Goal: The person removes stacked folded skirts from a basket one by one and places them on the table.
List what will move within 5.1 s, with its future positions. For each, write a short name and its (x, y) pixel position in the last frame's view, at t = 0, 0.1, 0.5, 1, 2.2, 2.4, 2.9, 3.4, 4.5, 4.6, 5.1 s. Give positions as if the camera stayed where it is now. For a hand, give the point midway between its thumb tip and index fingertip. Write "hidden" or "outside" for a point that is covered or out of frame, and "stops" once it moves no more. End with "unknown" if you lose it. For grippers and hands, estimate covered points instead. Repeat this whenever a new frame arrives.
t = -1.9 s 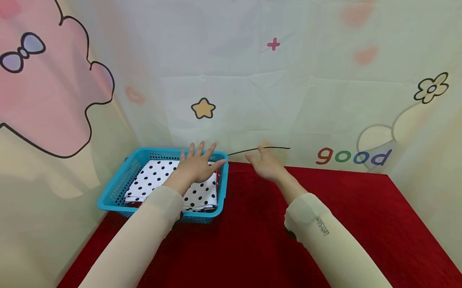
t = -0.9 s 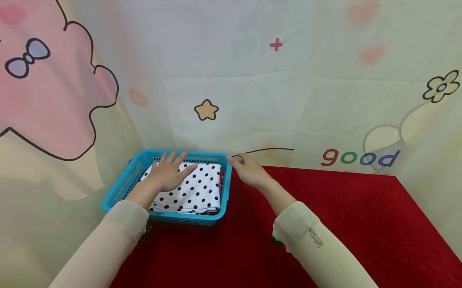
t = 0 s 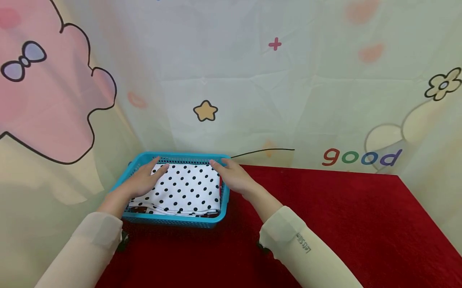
white skirt with black polka dots: (179, 189) (179, 189) (179, 189) (174, 187) (175, 185) (174, 184) (169, 182) (166, 181) (164, 181) (164, 180) (169, 174)
left hand: (171, 159) (168, 160) (161, 165) (156, 169) (159, 182) (157, 183) (159, 180) (155, 169) (158, 173) (157, 172) (157, 166)
right hand: (220, 160) (216, 162) (211, 164) (207, 167) (209, 170) (209, 169) (207, 166) (205, 166) (203, 171) (203, 170) (209, 165)

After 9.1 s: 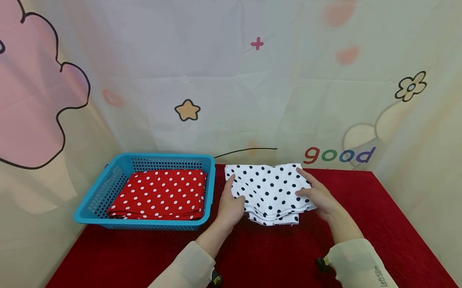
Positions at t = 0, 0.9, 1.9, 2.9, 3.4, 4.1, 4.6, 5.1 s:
left hand: (242, 182) (239, 189) (238, 190) (248, 183) (245, 173) (218, 160) (196, 160) (180, 163)
right hand: (294, 177) (294, 185) (294, 185) (293, 175) (284, 171) (259, 165) (245, 164) (235, 165)

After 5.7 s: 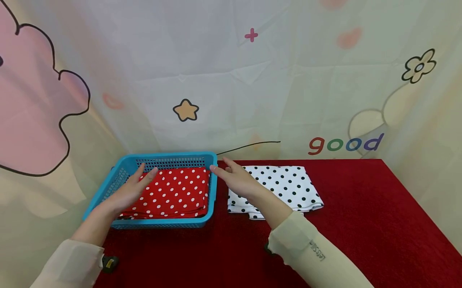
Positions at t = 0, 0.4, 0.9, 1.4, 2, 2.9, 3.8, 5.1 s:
left hand: (160, 166) (151, 170) (147, 173) (145, 175) (144, 175) (141, 177) (145, 182) (148, 182)
right hand: (221, 161) (211, 161) (204, 162) (195, 168) (192, 173) stops

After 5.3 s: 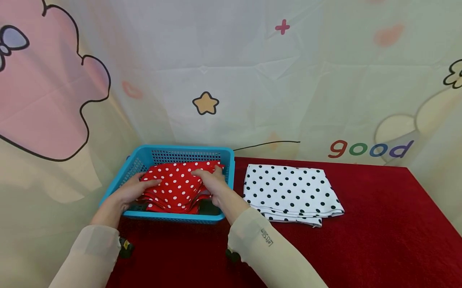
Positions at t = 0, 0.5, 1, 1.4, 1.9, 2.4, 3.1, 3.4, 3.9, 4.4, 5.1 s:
red skirt with white polka dots: (178, 186) (177, 186) (177, 186) (177, 186) (178, 185) (178, 182) (179, 173) (179, 171) (187, 167) (204, 163) (233, 163)
left hand: (162, 174) (162, 173) (162, 172) (165, 172) (165, 173) (164, 169) (161, 162) (160, 161) (167, 158) (181, 155) (206, 153)
right hand: (209, 168) (206, 167) (203, 170) (201, 175) (203, 175) (203, 173) (209, 163) (213, 162) (223, 158) (239, 155) (267, 155)

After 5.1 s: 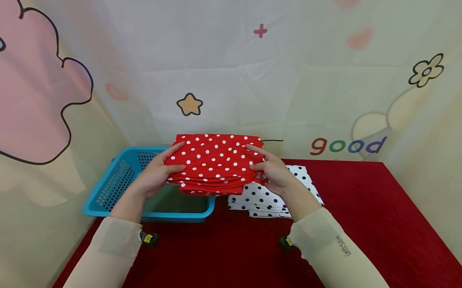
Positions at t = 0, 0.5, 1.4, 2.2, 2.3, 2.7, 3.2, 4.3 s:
red skirt with white polka dots: (217, 162) (239, 162) (268, 169) (298, 178) (302, 179) (318, 180) (332, 184) (359, 193)
left hand: (191, 153) (211, 154) (239, 159) (267, 169) (271, 169) (283, 171) (296, 176) (326, 187)
right hand: (249, 154) (272, 155) (301, 161) (331, 168) (335, 169) (347, 171) (359, 175) (384, 183)

